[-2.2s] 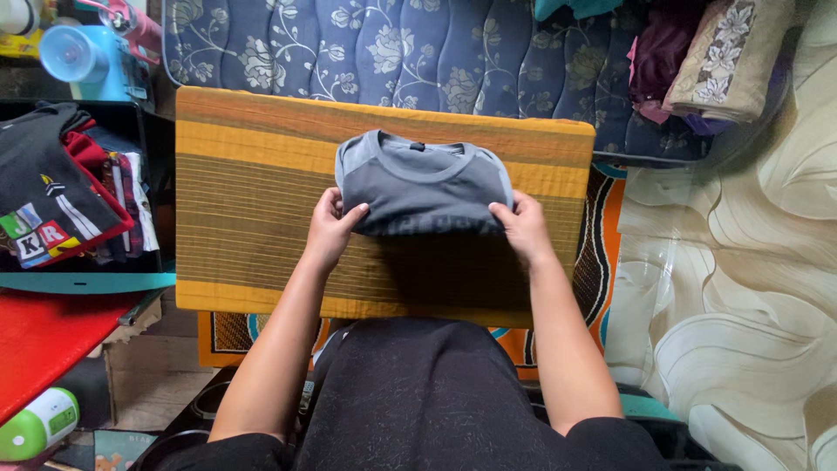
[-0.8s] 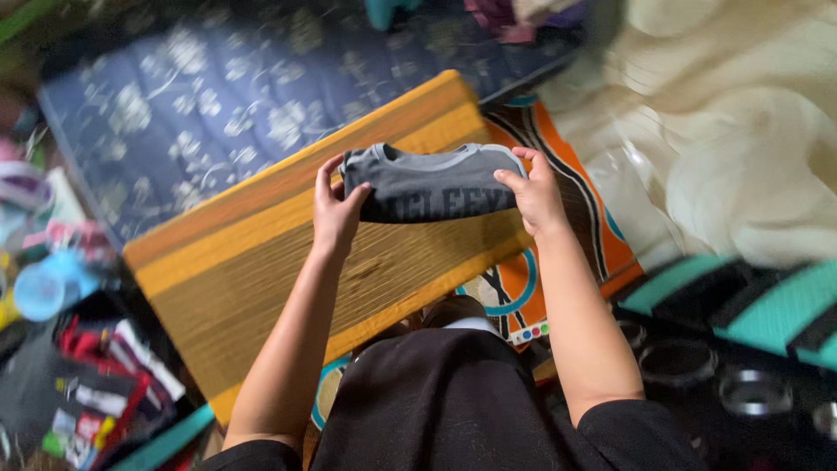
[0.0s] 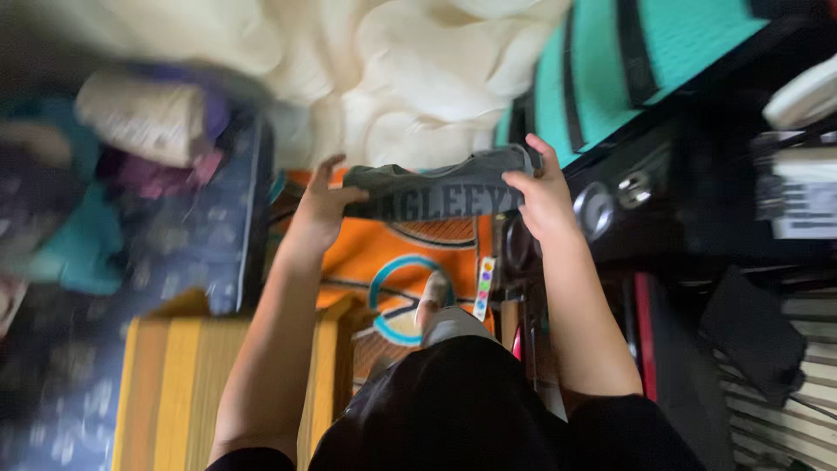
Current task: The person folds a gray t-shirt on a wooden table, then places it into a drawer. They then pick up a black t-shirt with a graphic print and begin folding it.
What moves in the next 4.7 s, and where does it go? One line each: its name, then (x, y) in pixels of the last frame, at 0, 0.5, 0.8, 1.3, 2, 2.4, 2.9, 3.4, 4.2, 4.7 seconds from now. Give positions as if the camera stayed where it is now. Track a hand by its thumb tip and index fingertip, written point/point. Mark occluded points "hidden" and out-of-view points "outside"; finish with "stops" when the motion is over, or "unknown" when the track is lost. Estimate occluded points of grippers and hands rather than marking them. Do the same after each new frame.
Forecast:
gray t-shirt with dark lettering: (439, 188) (541, 90) (580, 62) (574, 68) (578, 42) outside outside outside outside outside
black drawer with teal front: (687, 46) (687, 46) (687, 46) (687, 46) (687, 46) (659, 30) (659, 12) outside outside outside
left hand: (359, 191)/(344, 156) (485, 67)/(505, 43) (568, 17)/outside (592, 25)/(616, 25) outside outside outside outside outside outside
right hand: (506, 177)/(521, 138) (589, 118)/(612, 77) (602, 90)/(649, 56) (570, 88)/(623, 86) (594, 74)/(662, 92) (657, 58)/(720, 87) (656, 46)/(717, 69) (582, 34)/(636, 69) outside outside

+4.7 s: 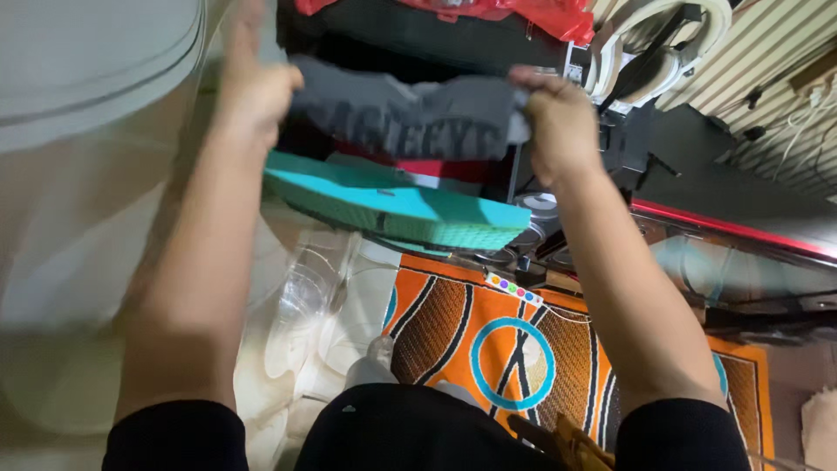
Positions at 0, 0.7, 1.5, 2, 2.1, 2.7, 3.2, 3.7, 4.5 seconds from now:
gray t-shirt with dark lettering: (405, 115) (400, 144) (389, 177) (401, 195) (401, 197) (406, 186) (405, 182) (404, 185) (396, 168)
black drawer with teal front: (390, 204) (390, 204) (372, 251) (380, 265) (380, 265) (380, 265) (380, 265) (380, 265) (370, 241)
left hand: (296, 80)/(266, 4) (344, 142)/(341, 120) (337, 236)/(325, 216) (360, 159)/(360, 138) (357, 158)/(358, 143) (357, 129)/(360, 117) (365, 124)/(371, 109) (349, 214)/(349, 201) (337, 268)/(328, 178)
right hand: (526, 103)/(512, 74) (463, 166)/(471, 139) (426, 278)/(436, 242) (444, 204)/(462, 191) (447, 209)/(459, 198) (471, 183)/(480, 178) (467, 165)/(475, 148) (453, 237)/(457, 233) (452, 296)/(447, 205)

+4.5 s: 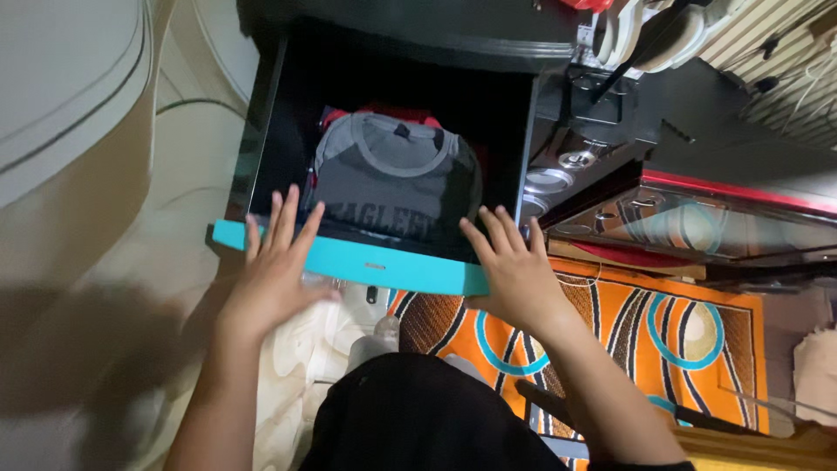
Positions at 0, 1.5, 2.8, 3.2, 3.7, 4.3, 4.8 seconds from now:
black drawer with teal front: (374, 266) (408, 73) hidden hidden hidden hidden hidden
left hand: (341, 297)/(320, 200) (372, 78)/(353, 2) (782, 377)/outside outside outside outside outside
right hand: (467, 315)/(455, 218) (495, 91)/(529, 26) outside outside outside outside outside

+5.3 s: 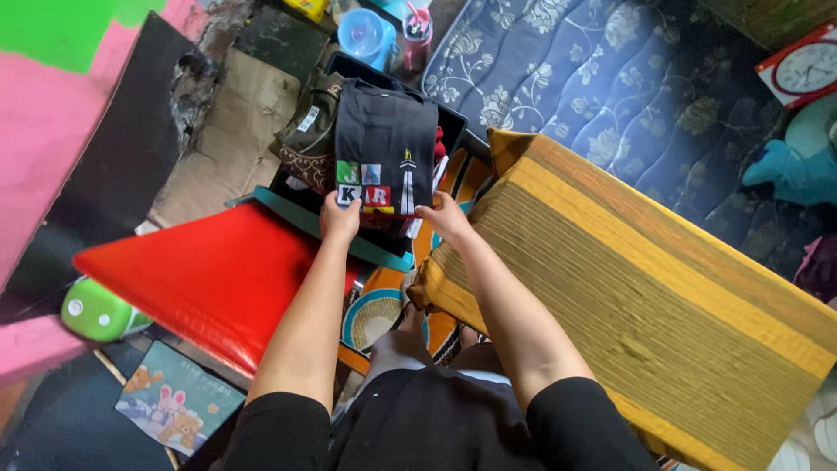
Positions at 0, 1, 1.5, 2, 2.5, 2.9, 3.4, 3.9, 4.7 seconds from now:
black Jakarta graphic t-shirt: (385, 148) (440, 119) (825, 249) (632, 307) (675, 331) (755, 404) (653, 324) (656, 317) (719, 342)
left hand: (358, 201)/(337, 194) (387, 109)/(384, 75) (719, 210)/(733, 164) (567, 344)/(580, 324) (624, 360)/(632, 356) (735, 364)/(733, 359) (631, 286)/(613, 262) (591, 359)/(585, 333) (702, 284)/(704, 277)
right hand: (418, 210)/(436, 194) (516, 128)/(516, 133) outside (641, 385)/(653, 378) (673, 396)/(677, 391) outside (721, 334)/(744, 329) (649, 387)/(682, 367) (821, 332)/(818, 325)

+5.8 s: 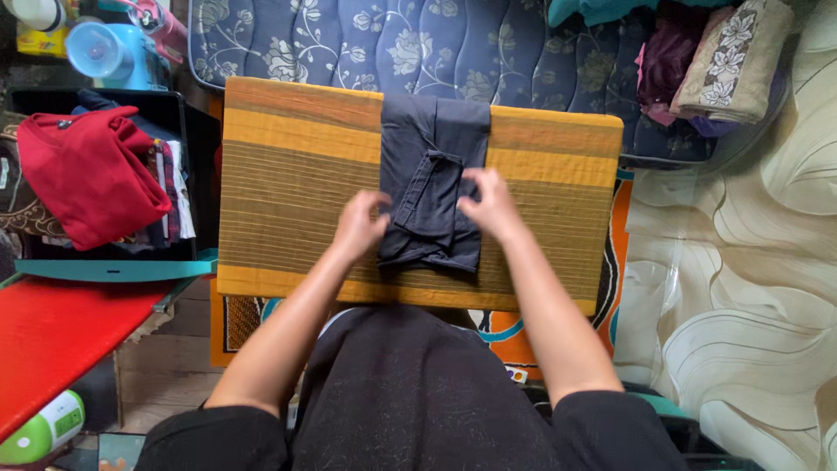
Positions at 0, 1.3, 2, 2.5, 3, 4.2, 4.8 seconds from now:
black Jakarta graphic t-shirt: (433, 186) (430, 181) (409, 186) (427, 184) (433, 187) (388, 262) (404, 255)
left hand: (388, 217)/(388, 199) (404, 203)/(399, 199) (260, 189)/(260, 187) (240, 199)/(229, 196) (382, 267)/(389, 252) outside (173, 100)/(173, 66)
right hand: (461, 200)/(468, 173) (439, 235)/(441, 218) (459, 209)/(469, 201) (625, 229)/(630, 234) (487, 264)/(494, 230) outside (677, 162)/(679, 151)

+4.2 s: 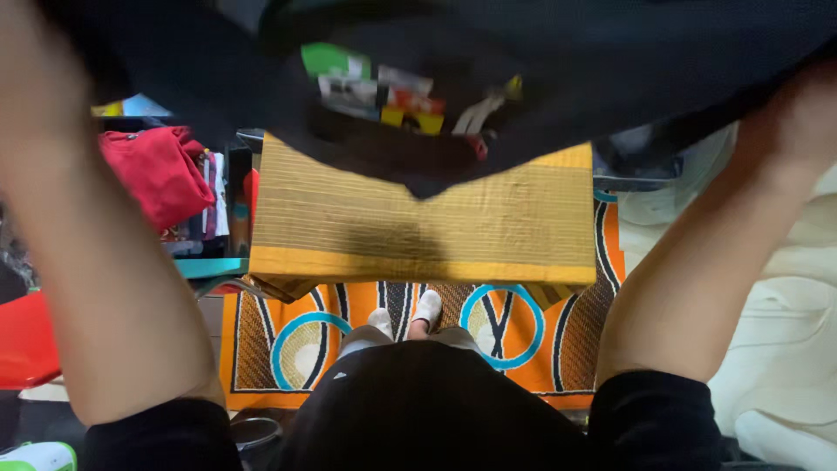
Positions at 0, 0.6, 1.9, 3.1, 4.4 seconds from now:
black Jakarta graphic t-shirt: (418, 92) (421, 174) (423, 191) (430, 175) (427, 180)
left hand: (174, 56)/(173, 6) (271, 18)/outside (340, 265)/(330, 263) (475, 184)/(466, 141) (338, 122)/(312, 114)
right hand: (764, 51)/(751, 51) (621, 78)/(621, 74) (494, 269)/(502, 270) (546, 157)/(558, 147) (485, 188)/(498, 154)

